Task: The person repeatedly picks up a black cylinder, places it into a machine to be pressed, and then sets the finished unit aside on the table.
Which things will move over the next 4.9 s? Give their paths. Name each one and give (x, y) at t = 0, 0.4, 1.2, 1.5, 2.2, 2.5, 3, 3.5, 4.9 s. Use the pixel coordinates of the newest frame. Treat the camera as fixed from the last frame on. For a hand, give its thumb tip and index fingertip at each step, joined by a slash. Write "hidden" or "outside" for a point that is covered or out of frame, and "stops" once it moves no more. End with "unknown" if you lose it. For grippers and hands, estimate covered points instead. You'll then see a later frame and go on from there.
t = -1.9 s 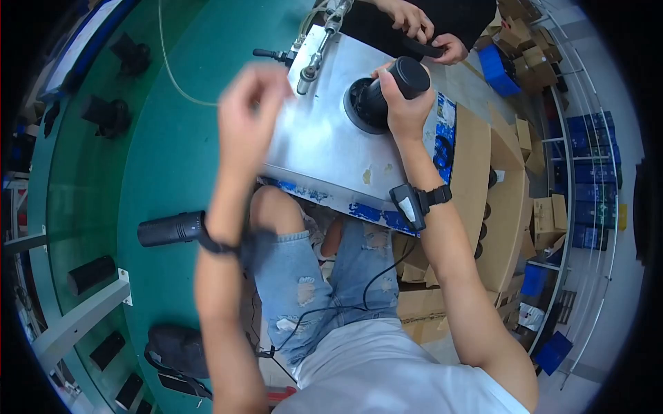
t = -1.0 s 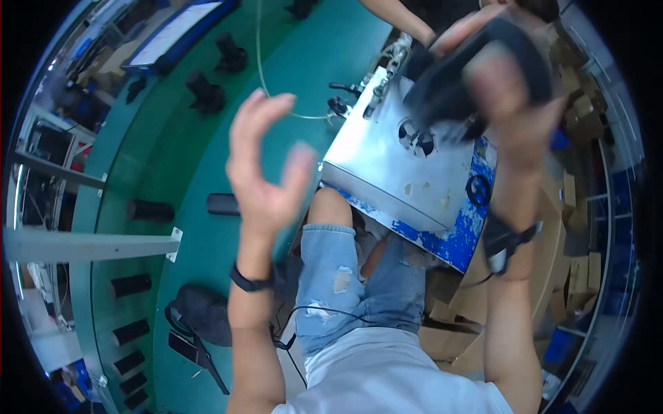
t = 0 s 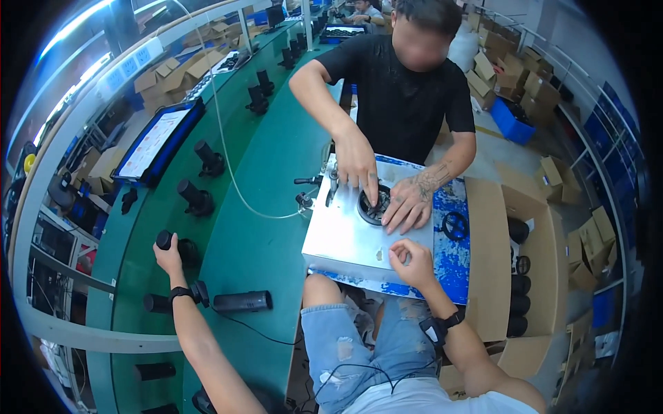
black cylinder: (176, 248) (172, 254) (186, 239) stops
black cylinder: (161, 303) (161, 303) (322, 339) (400, 303) (422, 288) (416, 267) (371, 196) (371, 195) hidden
left hand: (174, 236)/(159, 241) (153, 246)/(141, 247) (310, 320)/(303, 300) (387, 325)/(365, 290) (389, 311)/(385, 283) (374, 287)/(396, 283) (383, 299)/(388, 288) (382, 300)/(388, 290) (273, 235)/(255, 212)
right hand: (391, 255)/(395, 252) (383, 258)/(386, 253) (337, 313)/(324, 292) (397, 294)/(377, 284) (476, 256)/(447, 230) (466, 240)/(435, 210) (363, 193)/(367, 172) (362, 190)/(370, 173) unknown

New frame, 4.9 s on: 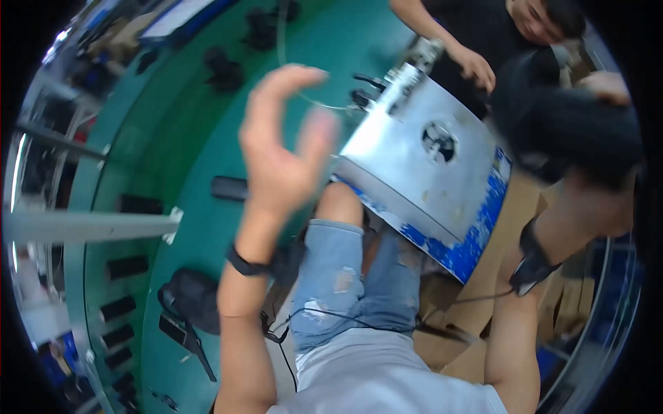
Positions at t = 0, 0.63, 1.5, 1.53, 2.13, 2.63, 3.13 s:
black cylinder: hidden (158, 144) (182, 126) stops
black cylinder: (140, 205) (140, 205) (145, 196) (147, 197) (419, 281) (468, 226) (442, 219)
left hand: (340, 120)/(325, 81) (169, 127)/(150, 131) (134, 172)/(117, 166) (137, 172)/(120, 166) (393, 261)/(391, 204) (412, 212)/(442, 248) (398, 222)/(412, 218)

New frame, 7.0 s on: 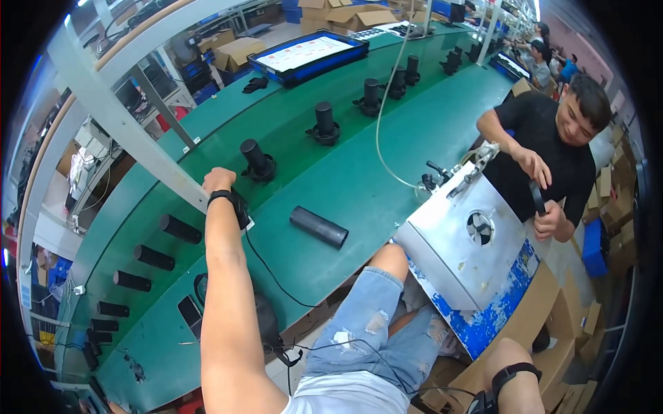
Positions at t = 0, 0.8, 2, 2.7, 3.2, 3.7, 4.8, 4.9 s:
black cylinder: (234, 199) (373, 245) (457, 336) (457, 340) (491, 330) (487, 315) (510, 254) (520, 231)
left hand: (226, 173)/(217, 173) (357, 220)/(351, 215) (408, 316)/(421, 336) (420, 354)/(424, 329) (444, 342)/(453, 302) (444, 329)/(454, 293) (449, 295)/(457, 269) (444, 295)/(452, 276)

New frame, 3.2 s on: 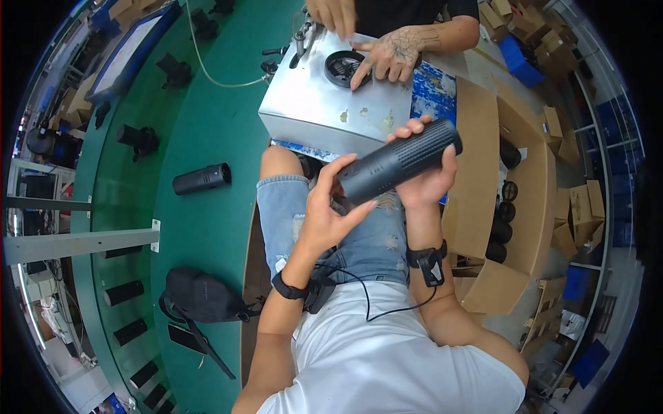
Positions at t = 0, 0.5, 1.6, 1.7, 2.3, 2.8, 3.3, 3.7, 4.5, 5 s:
black cylinder: (399, 162) (392, 155) (397, 94) (396, 58) (357, 58) (360, 56) (360, 56) (363, 52) (361, 57) (365, 62)
left hand: (373, 206)/(351, 160) (365, 193)/(347, 151) (349, 156)/(341, 127) (346, 159)/(344, 137) (350, 164)/(352, 149) (358, 171)/(362, 157) (357, 169)/(359, 158) (357, 180)/(365, 161) (299, 116)/(306, 107) (278, 49)/(271, 56)
right hand: (452, 150)/(422, 119) (441, 164)/(425, 119) (417, 76)/(424, 52) (397, 41)/(410, 24) (345, 43)/(362, 33) (338, 45)/(353, 42) (336, 45)/(360, 42) (335, 40)/(364, 39) (343, 52)/(345, 49) (348, 56)/(353, 50)

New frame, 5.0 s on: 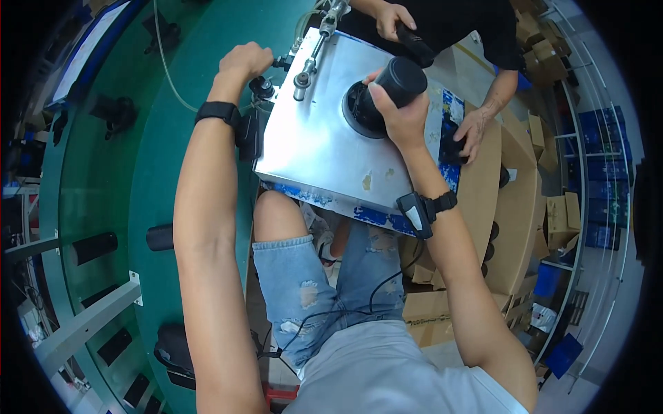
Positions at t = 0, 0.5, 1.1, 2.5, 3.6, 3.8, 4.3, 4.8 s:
black cylinder: (390, 93) (405, 84) (91, 157) (113, 141) stops
black cylinder: (93, 247) (93, 247) (93, 247) (149, 222) (186, 283) (186, 286) (186, 283) (191, 283)
left hand: (265, 52)/(254, 58) (253, 201)/(192, 114) (104, 145)/(85, 147) (121, 207)/(116, 216) (169, 271)/(164, 276) (169, 278)/(164, 283) (168, 272)/(163, 277) (170, 271)/(165, 277)
right hand: (374, 87)/(378, 78) (350, 176)/(386, 21) (363, 176)/(366, 169) (350, 175)/(350, 169) (353, 180)/(352, 174) (349, 187)/(350, 181) (351, 182)/(351, 176) (355, 188)/(355, 182)

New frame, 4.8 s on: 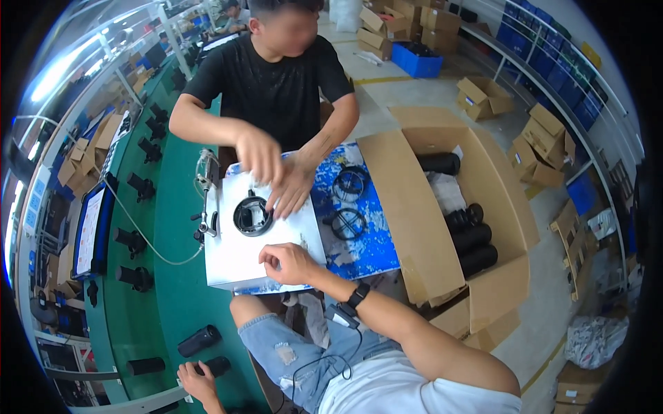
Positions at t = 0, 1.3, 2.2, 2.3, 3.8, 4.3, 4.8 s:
black cylinder: (211, 367) (266, 273) (238, 202) (237, 201) (203, 170) (194, 308) (160, 301)
left hand: (196, 363)/(194, 368) (247, 291)/(278, 288) (293, 294)/(298, 289) (293, 294)/(298, 289) (176, 232)/(174, 227) (209, 312)/(185, 302) (165, 291)/(153, 297)
right hand: (267, 265)/(265, 262) (283, 257)/(249, 231) (232, 202)/(243, 181) (233, 204)/(239, 183) (206, 157)/(219, 139) (215, 325)/(205, 285) (292, 251)/(290, 243)

